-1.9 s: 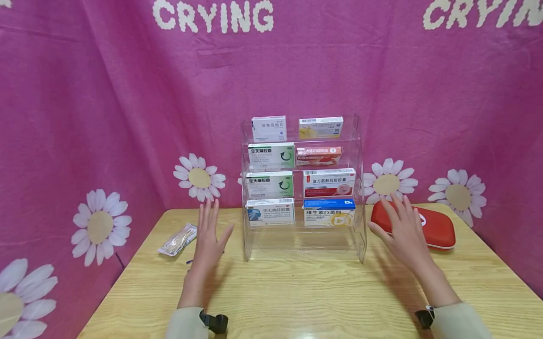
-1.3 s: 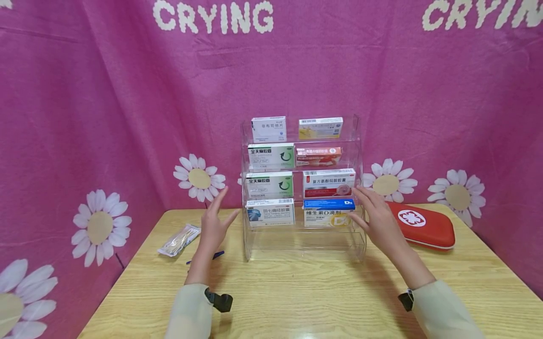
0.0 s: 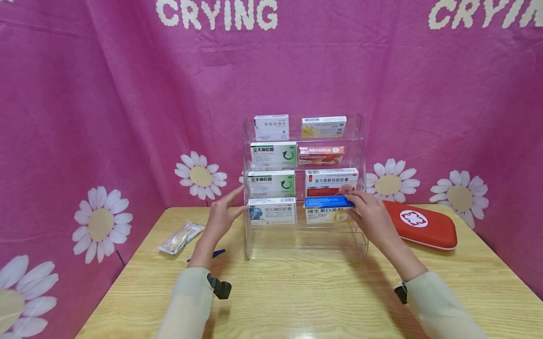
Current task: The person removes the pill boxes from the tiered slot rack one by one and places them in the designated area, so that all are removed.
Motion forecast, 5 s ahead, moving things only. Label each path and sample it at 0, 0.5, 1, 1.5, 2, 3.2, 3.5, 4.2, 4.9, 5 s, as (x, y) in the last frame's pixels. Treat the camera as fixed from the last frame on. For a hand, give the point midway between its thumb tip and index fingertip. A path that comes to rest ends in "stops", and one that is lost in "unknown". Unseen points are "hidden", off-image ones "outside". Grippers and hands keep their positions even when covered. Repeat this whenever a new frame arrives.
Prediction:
blue and orange vitamin D3 box: (330, 210) (328, 201) (323, 200) (315, 206) (288, 226) (251, 271) (247, 275) (242, 280) stops
right hand: (346, 203) (346, 197) (341, 197) (334, 203) (308, 221) (270, 257) (267, 260) (262, 265) stops

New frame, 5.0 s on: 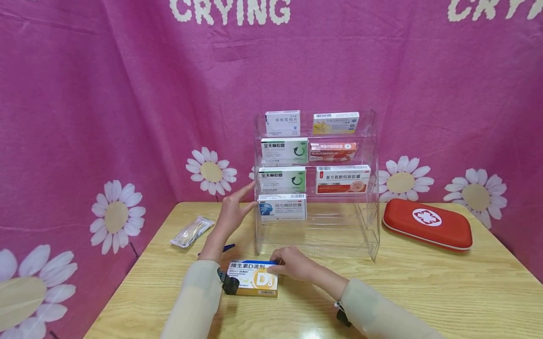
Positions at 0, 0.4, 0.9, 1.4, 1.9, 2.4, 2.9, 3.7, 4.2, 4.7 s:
white pill box with blue head picture: (283, 207) (283, 207) (283, 207) (281, 208) (287, 208) (295, 198) (306, 230) (309, 277) (305, 274) (303, 275)
right hand: (273, 263) (280, 247) (301, 208) (301, 201) (307, 202) (318, 199) (330, 224) (331, 260) (324, 259) (321, 260)

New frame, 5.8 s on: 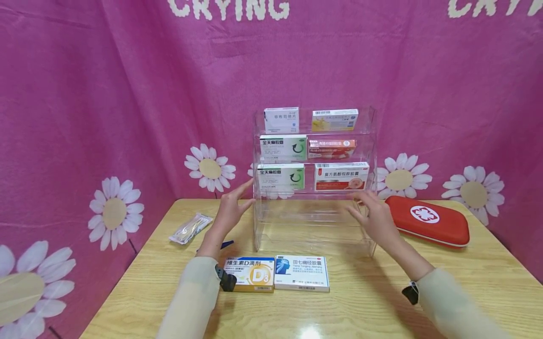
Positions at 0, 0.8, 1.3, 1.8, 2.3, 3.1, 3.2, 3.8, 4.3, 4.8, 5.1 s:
white and red pill box: (341, 176) (340, 176) (338, 176) (338, 172) (337, 164) (291, 237) (285, 247) (258, 287) (245, 304) (242, 310) (241, 311)
right hand: (346, 202) (358, 172) (357, 172) (358, 168) (358, 164) (317, 229) (312, 238) (282, 270) (272, 285) (270, 291) (270, 292)

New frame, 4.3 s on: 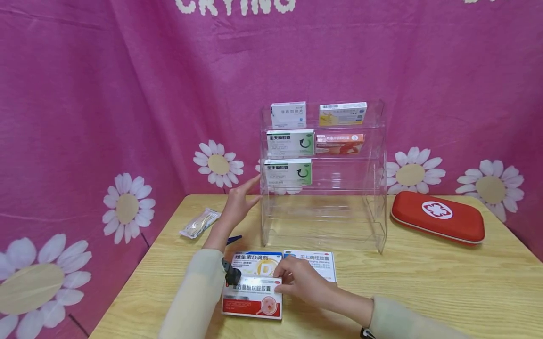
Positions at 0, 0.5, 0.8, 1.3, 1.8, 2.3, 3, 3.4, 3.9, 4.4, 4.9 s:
white and red pill box: (253, 298) (249, 303) stops
white and green pill box: (288, 172) (288, 172) (288, 172) (288, 172) (288, 172) (288, 172) (289, 172) (296, 171) (300, 175) (306, 227) (310, 269)
right hand: (279, 280) (277, 286) (277, 287) (275, 288) (278, 276) (306, 182) (308, 168) (317, 169) (324, 177) (329, 224) (335, 258)

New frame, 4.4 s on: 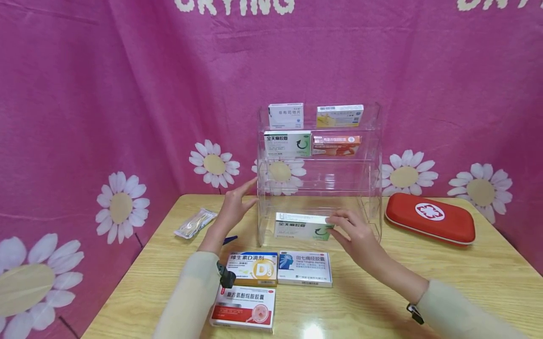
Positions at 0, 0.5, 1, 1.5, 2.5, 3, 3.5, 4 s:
white and green pill box: (303, 227) (307, 269) (307, 296) (308, 304) (305, 309) stops
right hand: (326, 224) (332, 258) (331, 282) (330, 287) (327, 280) (346, 200) (357, 147) (354, 144)

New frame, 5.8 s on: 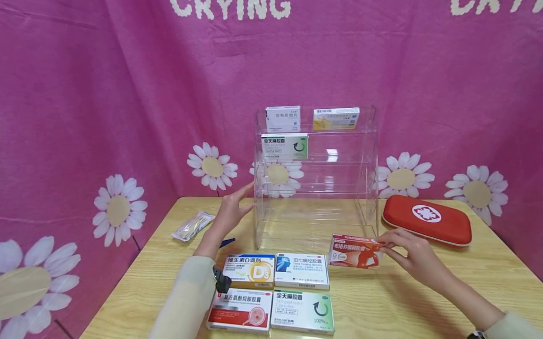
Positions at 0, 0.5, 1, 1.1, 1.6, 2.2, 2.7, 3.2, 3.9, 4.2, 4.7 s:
red-orange ibuprofen box: (355, 252) (356, 270) (355, 273) stops
white and green pill box: (284, 146) (284, 146) (284, 146) (284, 146) (284, 146) (284, 146) (284, 146) (285, 147) (306, 138) (319, 137) (347, 165)
right hand: (376, 244) (373, 254) (369, 259) (368, 260) (371, 252) (349, 191) (315, 150) (304, 143) (329, 136) (344, 137) (374, 164)

